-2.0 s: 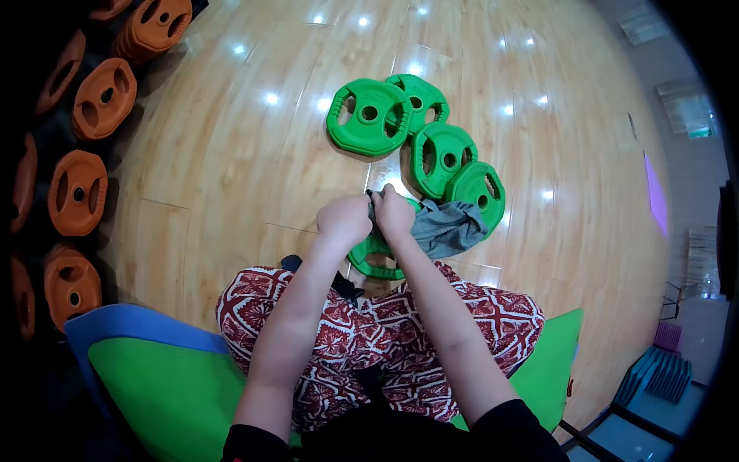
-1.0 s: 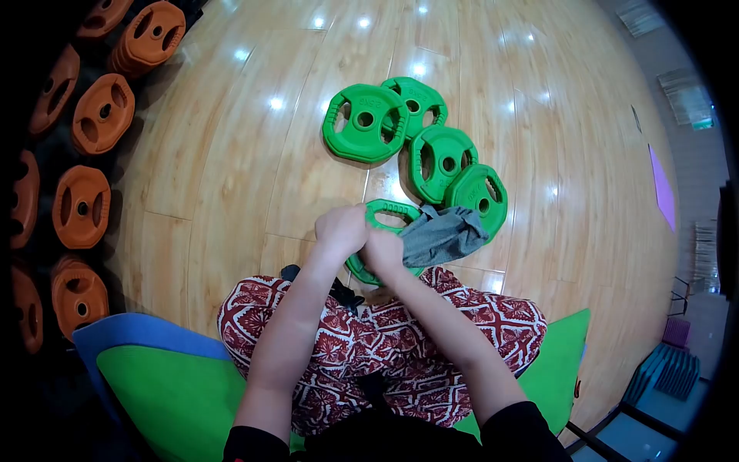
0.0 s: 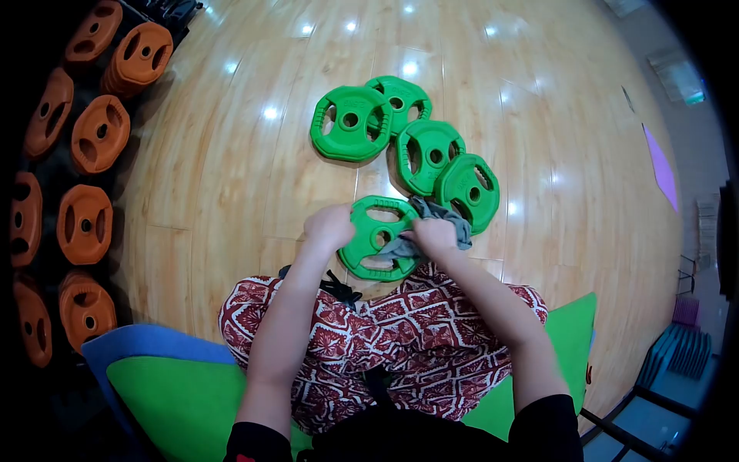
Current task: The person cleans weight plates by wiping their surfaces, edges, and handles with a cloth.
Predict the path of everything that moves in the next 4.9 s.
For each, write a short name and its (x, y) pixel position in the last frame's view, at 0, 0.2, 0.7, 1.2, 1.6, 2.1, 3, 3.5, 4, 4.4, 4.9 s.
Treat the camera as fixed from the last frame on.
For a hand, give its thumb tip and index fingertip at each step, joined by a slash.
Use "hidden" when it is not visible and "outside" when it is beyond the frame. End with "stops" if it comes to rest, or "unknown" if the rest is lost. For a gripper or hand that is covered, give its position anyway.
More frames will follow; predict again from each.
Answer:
green weight plate: (380, 238) (382, 239) (380, 237) (375, 221) (375, 211) stops
grey cleaning cloth: (435, 226) (439, 227) (442, 226) (436, 233) (441, 229) (439, 225) (416, 226) (409, 230) (406, 229) (414, 230) (421, 229)
left hand: (347, 222)/(350, 212) (348, 229)/(346, 223) (368, 260)/(359, 246) (349, 227)/(342, 220) (378, 281)/(370, 274) (375, 254)/(366, 242) (381, 238)/(374, 238) (368, 237)/(360, 240) (367, 238)/(360, 241) (377, 239)/(357, 238) (370, 249)/(357, 248)
right hand: (404, 235)/(420, 233) (422, 232)/(436, 232) (415, 221)/(423, 220) (421, 220)/(427, 220) (395, 236)/(394, 227) (388, 240)/(389, 231) (407, 206)/(419, 200) (401, 215)/(412, 207) (406, 205)/(416, 203) (392, 230)/(408, 214) (384, 238)/(401, 225)

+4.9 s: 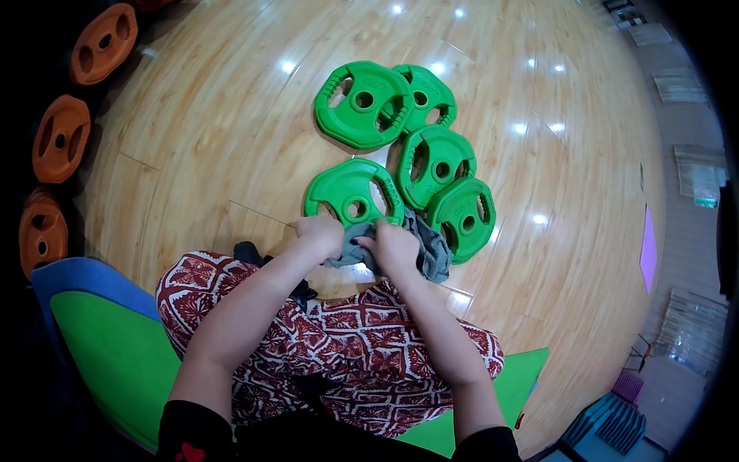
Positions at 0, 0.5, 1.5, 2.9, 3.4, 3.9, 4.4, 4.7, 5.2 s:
left hand: (341, 249)/(327, 244) (356, 235)/(336, 230) (346, 242)/(328, 236) (332, 235)/(331, 232) (332, 232)/(331, 231) (335, 229)/(332, 230) (335, 229)/(332, 231) (334, 231)/(331, 231) (336, 244)/(334, 238)
right hand: (359, 241)/(382, 233) (369, 233)/(388, 228) (376, 230)/(390, 223) (382, 220)/(387, 223) (396, 216)/(401, 223) (395, 220)/(399, 225) (385, 237)/(388, 240) (391, 235)/(394, 239) (394, 230)/(398, 235)

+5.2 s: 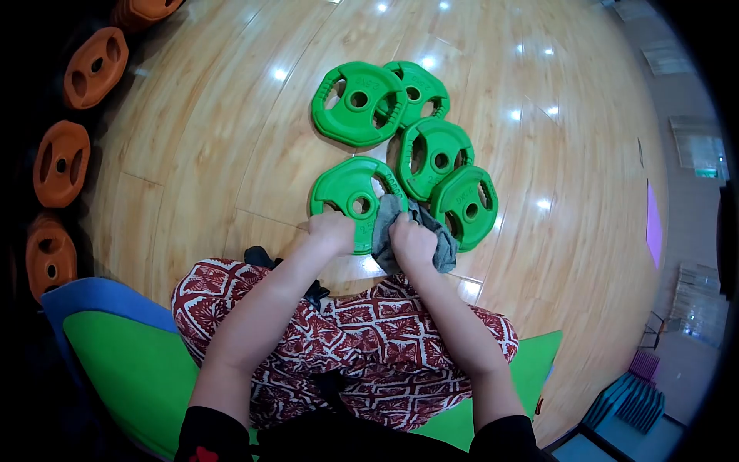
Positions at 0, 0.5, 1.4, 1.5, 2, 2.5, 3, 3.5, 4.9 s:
left hand: (343, 241)/(341, 236) (345, 241)/(341, 237) (342, 240)/(339, 237) (343, 241)/(339, 238) (340, 254)/(339, 240) (339, 265)/(334, 256) (340, 252)/(339, 233) stops
right hand: (399, 223)/(403, 228) (385, 238)/(388, 242) (378, 243)/(382, 244) (405, 216)/(409, 222) (410, 215)/(411, 218) (405, 224)/(406, 227) (381, 240)/(384, 242) (362, 243)/(365, 244) (360, 243)/(364, 244)

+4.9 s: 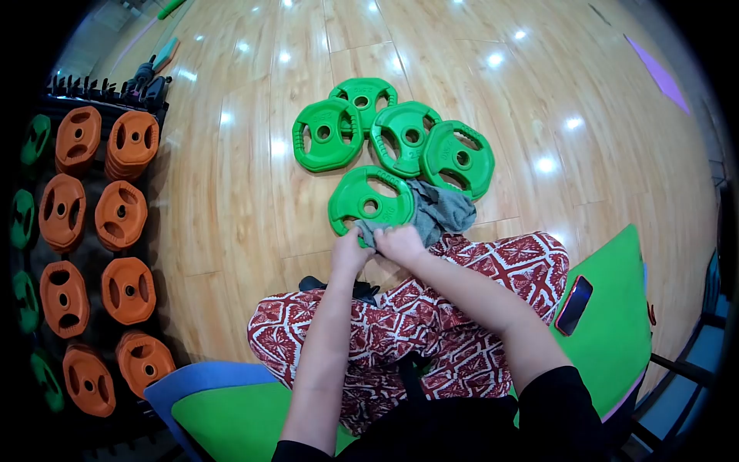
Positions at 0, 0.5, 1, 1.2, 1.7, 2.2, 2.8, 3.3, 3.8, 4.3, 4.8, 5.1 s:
green weight plate: (371, 207) (370, 207) (358, 213) (345, 213) (342, 215) (342, 215) (342, 215) (342, 215) (342, 215) (342, 215) (342, 215) (340, 210)
grey cleaning cloth: (434, 211) (434, 211) (429, 205) (435, 206) (437, 213) (280, 220) (190, 246) (343, 253) (345, 274) (355, 159) (371, 182) (380, 201)
left hand: (374, 254)/(361, 238) (389, 253)/(372, 243) (348, 259)/(342, 244) (327, 245)/(324, 236) (366, 220)/(343, 184) (199, 141)/(199, 126) (55, 176)/(63, 159) unknown
right hand: (383, 236)/(387, 236) (401, 193)/(405, 196) (416, 172)/(424, 180) (378, 218)/(383, 211) (361, 207)/(363, 200) (300, 216)/(305, 194) (233, 49)/(254, 38) unknown

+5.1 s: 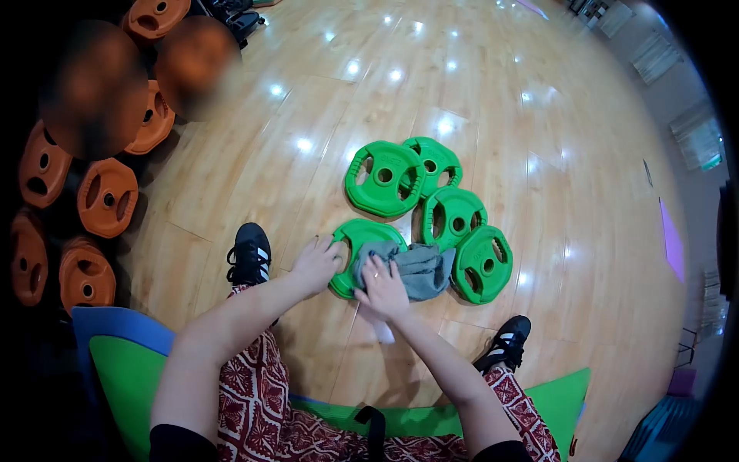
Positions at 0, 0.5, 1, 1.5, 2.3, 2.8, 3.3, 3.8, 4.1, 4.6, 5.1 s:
green weight plate: (367, 258) (366, 268) (368, 273) stops
grey cleaning cloth: (408, 270) (409, 281) (404, 281) (418, 271) (413, 279) (410, 289) (407, 285) (408, 289) (419, 286) (417, 283) (410, 291)
left hand: (330, 272)/(334, 261) (338, 293)/(338, 287) (331, 295)/(339, 292) (329, 297)/(339, 294) (331, 296)/(339, 292) (328, 295)/(339, 293) (327, 297)/(341, 293) (329, 294)/(341, 289) (330, 296)/(339, 291) (331, 295)/(340, 291) (336, 294)/(341, 290)
right hand: (358, 291)/(365, 264) (368, 327)/(366, 305) (373, 320)/(364, 301) (392, 294)/(390, 275) (373, 313)/(375, 291) (367, 318)/(372, 311) (370, 305)/(374, 301) (366, 306)/(373, 304) (381, 290)/(387, 288) (386, 287)/(394, 285) (377, 306)/(372, 279)

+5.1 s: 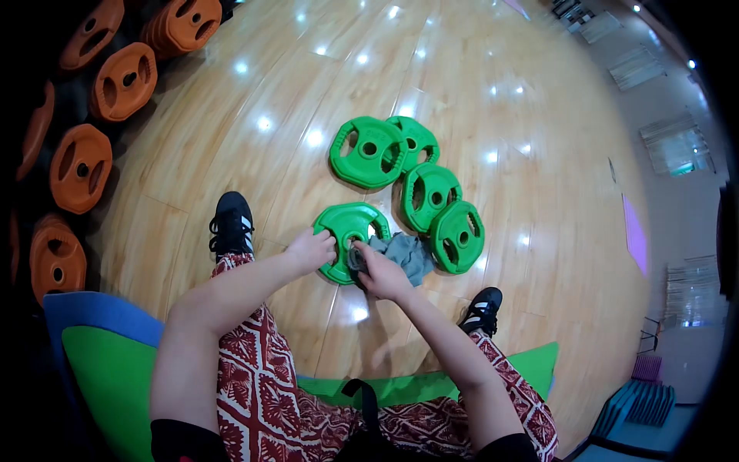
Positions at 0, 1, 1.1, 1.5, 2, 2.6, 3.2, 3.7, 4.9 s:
green weight plate: (352, 243) (353, 241) (353, 241) (379, 256) (408, 256) (409, 257) (379, 281) (378, 240) (367, 251)
grey cleaning cloth: (397, 256) (414, 219) (415, 220) (416, 228) (388, 215) (412, 227) (403, 252) (410, 231) (407, 222)
left hand: (322, 262)/(326, 259) (326, 257)/(330, 252) (325, 255)/(326, 252) (355, 269)/(358, 262) (396, 251)/(390, 246) (406, 256)/(392, 246) (375, 301)/(369, 284) (380, 217)/(371, 216) (371, 230)/(357, 258)
right hand: (366, 272)/(361, 245) (372, 246)/(368, 241) (376, 255)/(369, 249) (413, 244)/(414, 236) (396, 213)/(393, 202) (422, 233)/(421, 232) (409, 229)/(412, 225) (417, 205)/(421, 212) (396, 228)/(404, 225)

